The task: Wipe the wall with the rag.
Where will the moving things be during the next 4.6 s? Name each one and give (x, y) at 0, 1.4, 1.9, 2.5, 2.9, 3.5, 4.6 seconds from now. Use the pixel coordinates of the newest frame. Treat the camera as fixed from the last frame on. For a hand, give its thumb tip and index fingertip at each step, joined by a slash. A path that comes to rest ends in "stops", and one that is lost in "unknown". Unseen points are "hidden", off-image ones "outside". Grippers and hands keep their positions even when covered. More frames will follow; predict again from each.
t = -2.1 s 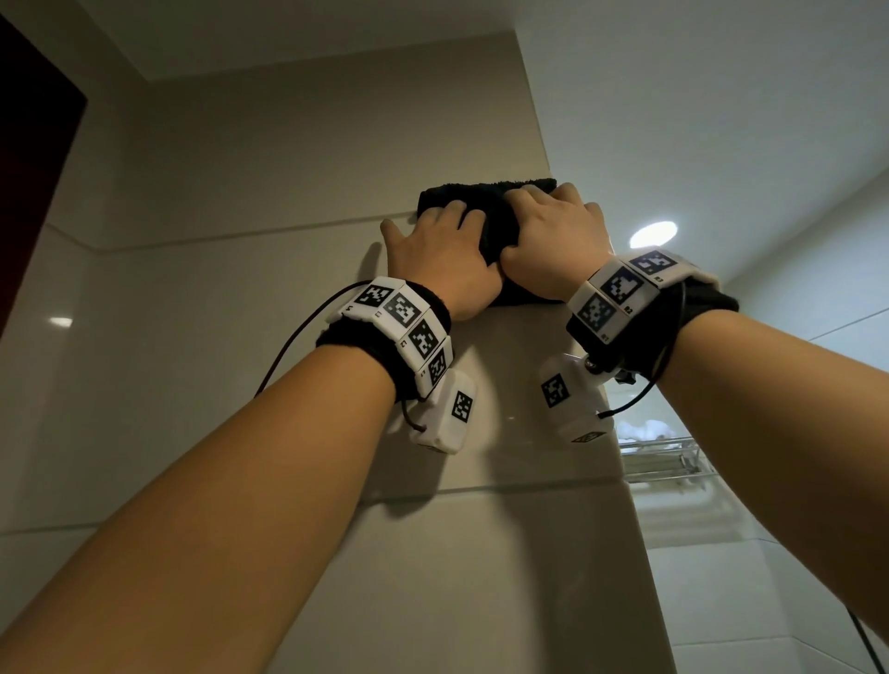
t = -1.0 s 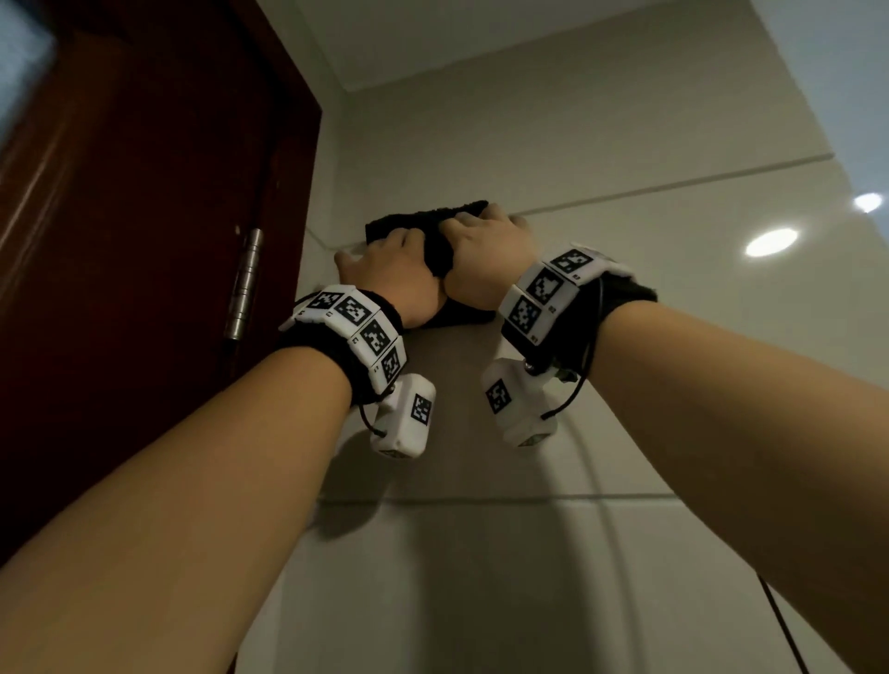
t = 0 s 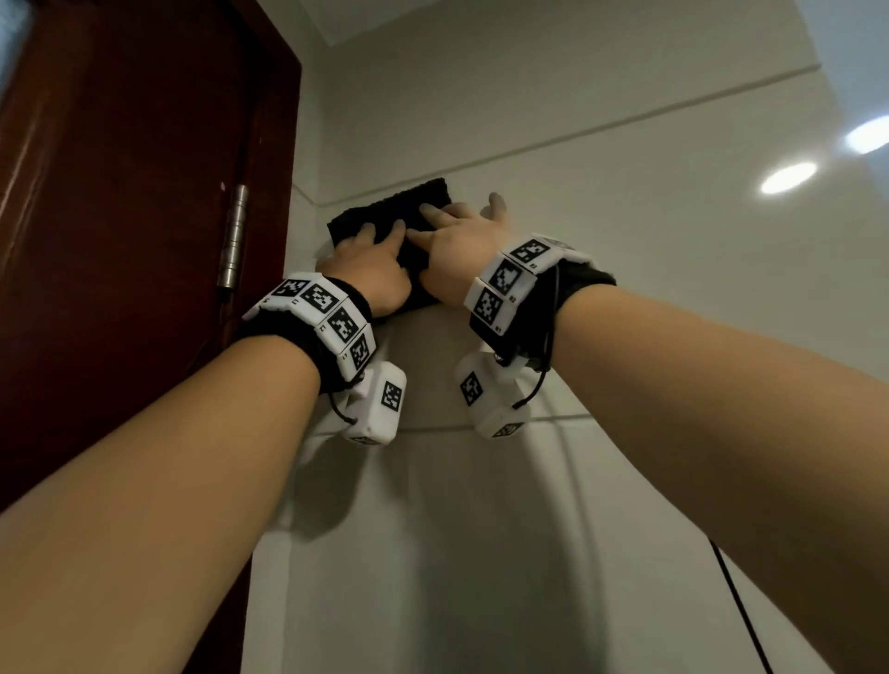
black rag: (397, 246) (790, 220) (652, 269) (402, 330) (398, 364) (511, 365) (863, 383)
left hand: (405, 267)/(398, 215) (809, 254)/(796, 179) (663, 307)/(645, 237) (407, 365)/(392, 304) (408, 403)/(388, 337) (527, 408)/(501, 332) outside/(832, 353)
right hand: (416, 271)/(403, 225) (822, 263)/(809, 190) (674, 313)/(666, 245) (421, 370)/(410, 314) (426, 414)/(408, 356) (554, 426)/(528, 355) outside

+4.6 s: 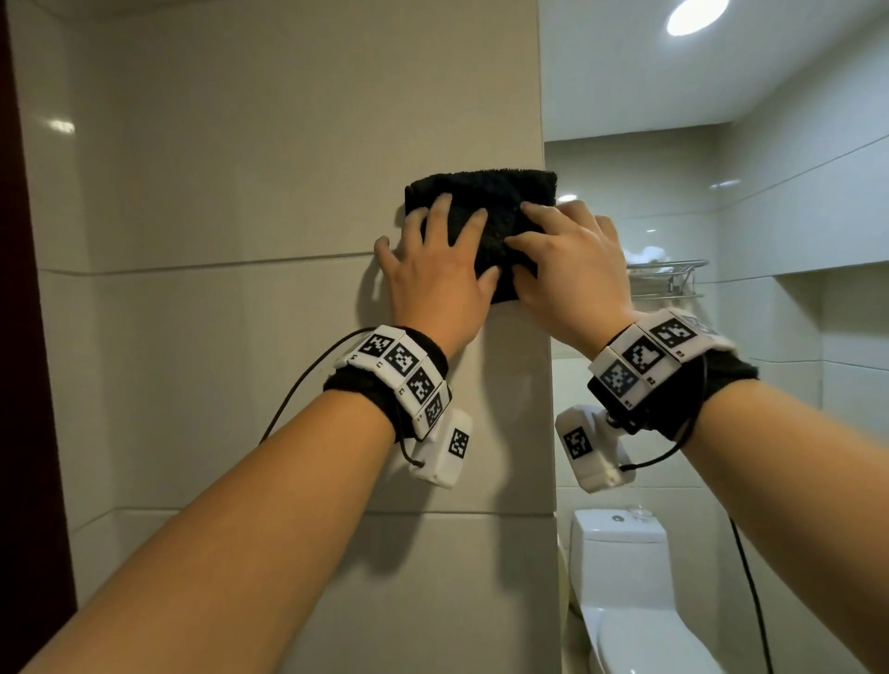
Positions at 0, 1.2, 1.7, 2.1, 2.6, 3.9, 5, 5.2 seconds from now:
black rag: (483, 233) (418, 295) (278, 304) (157, 311) (136, 312) (152, 312) (444, 292) (476, 291)
left hand: (492, 267)/(477, 212) (393, 281)/(395, 254) (256, 293)/(261, 262) (151, 304)/(143, 266) (129, 315)/(123, 284) (146, 311)/(144, 284) (435, 301)/(432, 253) (469, 303)/(465, 249)
right hand: (516, 260)/(511, 249) (431, 282)/(436, 272) (284, 292)/(298, 289) (171, 301)/(183, 298) (143, 295)/(149, 285) (173, 292)/(179, 285) (479, 278)/(463, 249) (508, 286)/(496, 246)

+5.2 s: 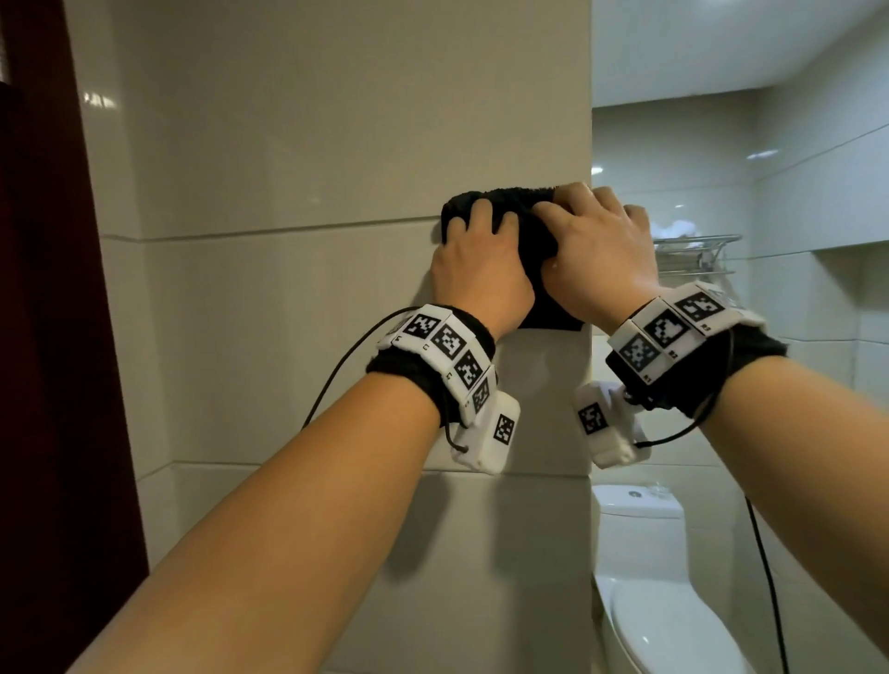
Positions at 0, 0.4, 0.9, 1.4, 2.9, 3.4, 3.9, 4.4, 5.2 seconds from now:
black rag: (518, 257) (527, 286) (481, 283) (390, 293) (304, 309) (257, 307) (260, 386) (221, 333) (199, 302)
left hand: (511, 269)/(508, 214) (514, 327)/(520, 257) (482, 340)/(474, 260) (400, 348)/(381, 273) (317, 362)/(293, 293) (271, 366)/(246, 294) (280, 445)/(251, 375) (248, 384)/(210, 317) (211, 354)/(184, 282)
right hand: (551, 252)/(539, 212) (540, 316)/(545, 248) (494, 315)/(493, 255) (409, 324)/(400, 269) (324, 343)/(309, 287) (280, 337)/(258, 288) (275, 426)/(264, 370) (244, 365)/(223, 310) (207, 336)/(189, 282)

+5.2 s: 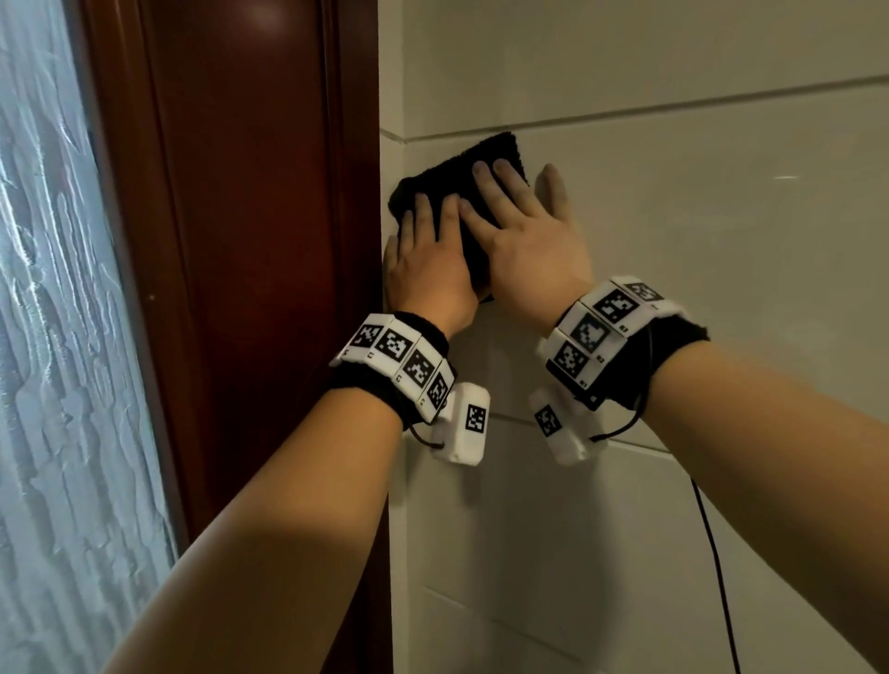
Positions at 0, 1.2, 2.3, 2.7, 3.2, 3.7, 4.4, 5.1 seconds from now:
black rag: (463, 217) (460, 350) (519, 364) (673, 387) outside outside outside outside
left hand: (461, 281)/(445, 192) (466, 406)/(452, 332) (539, 430)/(517, 351) (697, 467)/(673, 372) outside outside outside outside
right hand: (472, 258)/(460, 190) (480, 401)/(464, 343) (565, 413)/(545, 360) (743, 444)/(714, 382) outside outside outside outside

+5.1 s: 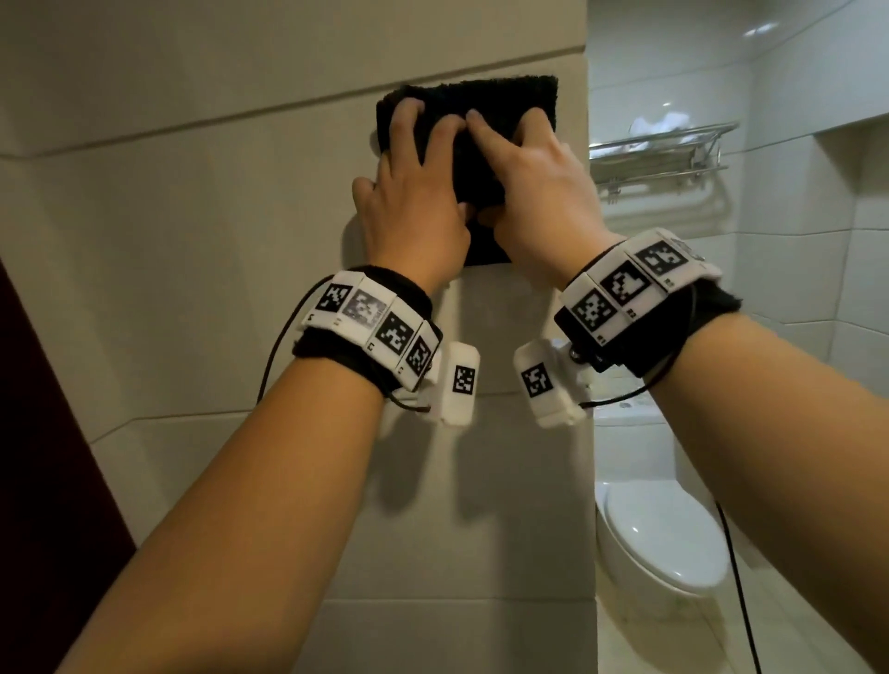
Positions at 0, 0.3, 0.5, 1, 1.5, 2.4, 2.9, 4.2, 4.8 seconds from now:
black rag: (468, 167) (462, 165) (443, 206) (401, 349) (376, 326) (257, 189) (216, 346) (188, 380) (204, 485)
left hand: (456, 210)/(454, 123) (449, 207)/(445, 122) (435, 247)/(428, 169) (397, 390)/(385, 323) (365, 365)/(355, 298) (252, 231)/(236, 153) (221, 384)/(193, 319) (188, 415)/(171, 351) (220, 504)/(200, 469)
right hand: (491, 201)/(482, 106) (481, 200)/(472, 106) (465, 243)/(449, 154) (426, 379)/(411, 314) (403, 360)/(384, 290) (288, 216)/(250, 129) (242, 361)/(209, 305) (212, 386)/(181, 329) (216, 499)/(205, 447)

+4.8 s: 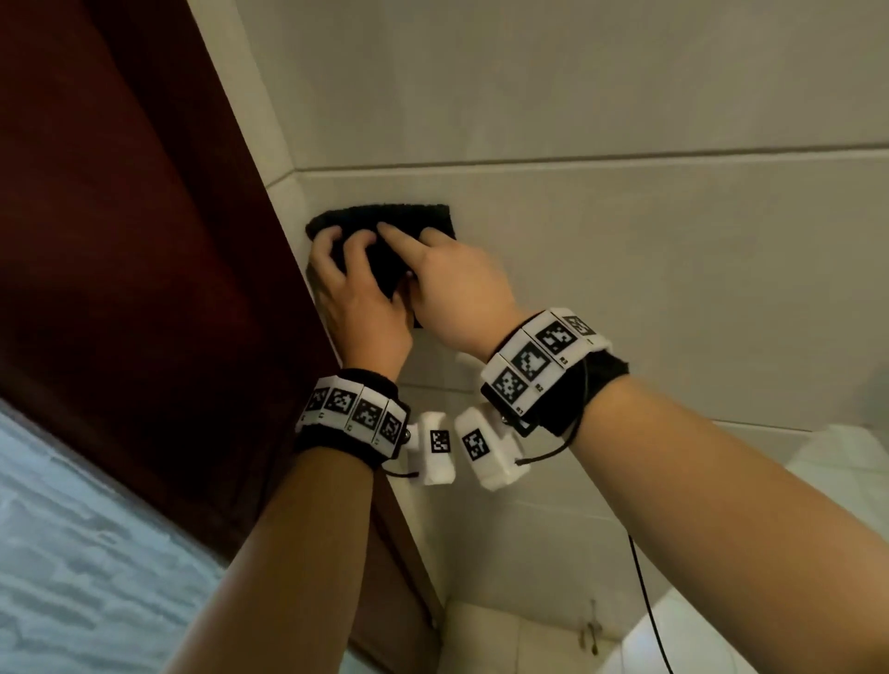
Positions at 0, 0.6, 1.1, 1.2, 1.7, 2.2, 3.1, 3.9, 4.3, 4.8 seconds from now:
black rag: (383, 263) (402, 258) (494, 217) (526, 217) (786, 223) (849, 230) (781, 289) (508, 249) (539, 254) (668, 260)
left hand: (395, 288)/(372, 244) (411, 276)/(396, 235) (500, 238)/(484, 190) (532, 240)/(517, 189) (747, 271)/(780, 191) (785, 279)/(845, 194) (729, 327)/(776, 265) (489, 293)/(491, 228) (530, 300)/(534, 236) (627, 308)/(649, 236)
right hand: (406, 278)/(385, 215) (443, 267)/(420, 204) (546, 230)/(526, 152) (582, 232)/(565, 151) (819, 268)/(862, 153) outside (796, 326)/(830, 267) (540, 275)/(529, 224) (590, 282)/(575, 230) (697, 289)/(694, 228)

